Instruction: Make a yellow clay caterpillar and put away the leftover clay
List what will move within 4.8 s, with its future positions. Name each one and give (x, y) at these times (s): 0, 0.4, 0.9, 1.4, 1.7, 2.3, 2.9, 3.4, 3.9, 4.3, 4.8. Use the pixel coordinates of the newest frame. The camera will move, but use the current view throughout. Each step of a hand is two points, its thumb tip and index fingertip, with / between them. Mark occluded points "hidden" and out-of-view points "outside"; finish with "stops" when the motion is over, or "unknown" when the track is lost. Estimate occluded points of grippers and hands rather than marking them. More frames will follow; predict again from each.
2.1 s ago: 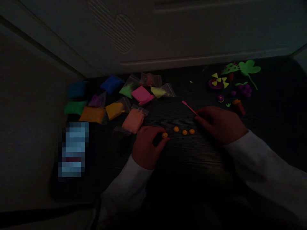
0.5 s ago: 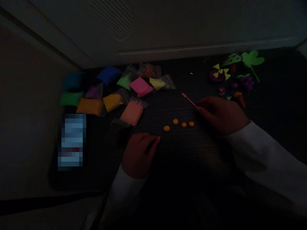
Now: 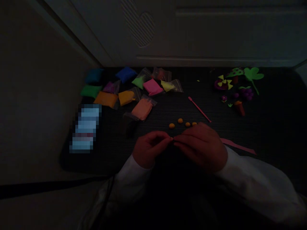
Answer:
tiny peach clay piece: (172, 139) (174, 140) (175, 142) (175, 140) (167, 133) (154, 125) (173, 146) (195, 149) (190, 146) (178, 138) (160, 133)
left hand: (172, 139)/(171, 139) (173, 141)/(172, 141) (175, 144)/(175, 142) (174, 142)/(172, 140) (169, 135)/(165, 134) (154, 127)/(151, 125) (169, 153)/(172, 151) (190, 161)/(196, 156) (184, 153)/(191, 149) (171, 147)/(175, 140) (159, 139)/(157, 131)
right hand: (179, 147)/(174, 139) (179, 146)/(175, 140) (180, 149)/(175, 142) (186, 142)/(182, 142) (189, 137)/(187, 138) (206, 135)/(198, 140) (206, 145)/(203, 146) (200, 177)/(202, 162) (201, 158)/(202, 161) (207, 148)/(209, 151) (222, 136)/(226, 141)

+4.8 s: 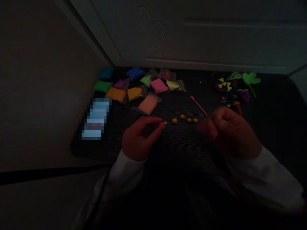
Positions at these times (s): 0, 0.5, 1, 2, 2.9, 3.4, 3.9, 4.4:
tiny peach clay piece: (165, 123) (162, 129) (161, 115) (189, 122) (186, 126) hidden hidden hidden
left hand: (164, 128)/(162, 121) (157, 129)/(155, 128) (163, 123)/(160, 116) (188, 125)/(187, 119) (187, 128)/(184, 123) (185, 127)/(181, 123) (195, 145)/(192, 142) (168, 136)/(163, 131)
right hand: (218, 122)/(221, 126) (214, 117)/(217, 123) (183, 145)/(181, 146) (192, 124)/(189, 120) (189, 131)/(187, 127) (194, 127)/(193, 124) (209, 110)/(205, 112) (209, 106)/(213, 108)

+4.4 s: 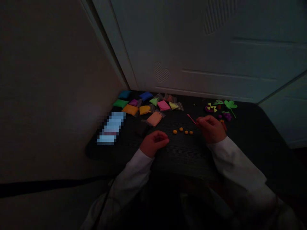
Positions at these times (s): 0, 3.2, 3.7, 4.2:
tiny peach clay piece: hidden hidden (181, 109) (183, 121)
left hand: (170, 141)/(166, 138) (168, 126)/(171, 127) (179, 110)/(181, 111) (183, 120)/(187, 122)

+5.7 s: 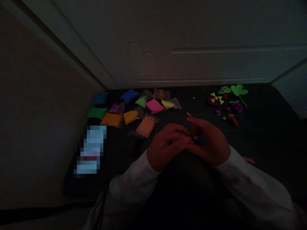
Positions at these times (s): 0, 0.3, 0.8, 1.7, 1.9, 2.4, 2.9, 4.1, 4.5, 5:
tiny peach clay piece: (189, 141) (186, 141) (186, 141) (192, 157) (191, 152) (175, 130) (174, 126) (178, 127) (176, 131) (178, 125)
left hand: (187, 139)/(194, 144) (183, 137)/(191, 142) (184, 136)/(190, 142) (190, 160)/(195, 159) (190, 154)/(193, 153) (176, 132)/(170, 125) (171, 124)/(171, 115) (175, 126)/(173, 116) (179, 132)/(173, 117) (176, 126)/(173, 116)
right hand: (181, 148)/(185, 121) (182, 148)/(187, 118) (183, 148)/(188, 117) (184, 170)/(185, 127) (184, 166)/(186, 125) (188, 155)/(193, 122) (188, 152)/(192, 121) stops

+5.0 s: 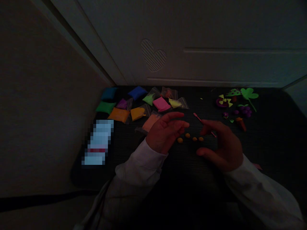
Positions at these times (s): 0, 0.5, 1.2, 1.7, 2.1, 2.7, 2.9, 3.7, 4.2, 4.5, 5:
tiny peach clay piece: (187, 125) (184, 128) (195, 135) (195, 135) (191, 134) (192, 135) (189, 133) (172, 142) (171, 143) (171, 139) (170, 138)
left hand: (185, 125)/(183, 115) (187, 129)/(183, 116) (195, 136)/(192, 123) (194, 137)/(193, 123) (193, 136)/(190, 121) (192, 136)/(189, 122) (190, 134)/(187, 121) (169, 142)/(172, 138) (170, 143)/(173, 137) (169, 142)/(171, 134) (169, 141)/(166, 125)
right hand: (195, 151)/(202, 122) (195, 151)/(201, 122) (196, 140)/(194, 131) (198, 139)/(196, 135) (196, 139)/(193, 134) (194, 139)/(193, 136) (197, 139)/(196, 136) (208, 135)/(207, 133) stops

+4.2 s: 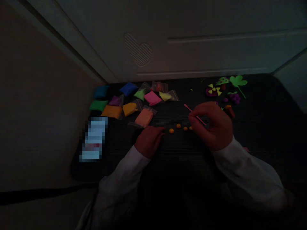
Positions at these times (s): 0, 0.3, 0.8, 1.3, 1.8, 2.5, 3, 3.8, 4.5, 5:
tiny peach clay piece: (163, 134) (162, 131) (161, 129) (162, 130) (161, 123) (166, 99) (176, 112) (185, 118) (184, 117) (182, 115)
left hand: (162, 135)/(165, 129) (161, 133)/(162, 126) (160, 132)/(157, 117) (161, 132)/(163, 126) (161, 127)/(162, 120) (164, 104)/(167, 100) (172, 118)/(176, 110) (182, 120)/(184, 112) (182, 118)/(183, 117) (181, 115)/(182, 121)
right hand: (193, 120)/(191, 118) (192, 120)/(191, 118) (192, 120)/(189, 119) (192, 120)/(191, 119) (196, 117)/(196, 119) (200, 113)/(199, 115) (198, 112)/(198, 115) (198, 110)/(195, 120) (194, 116)/(187, 117) (186, 126)/(184, 117)

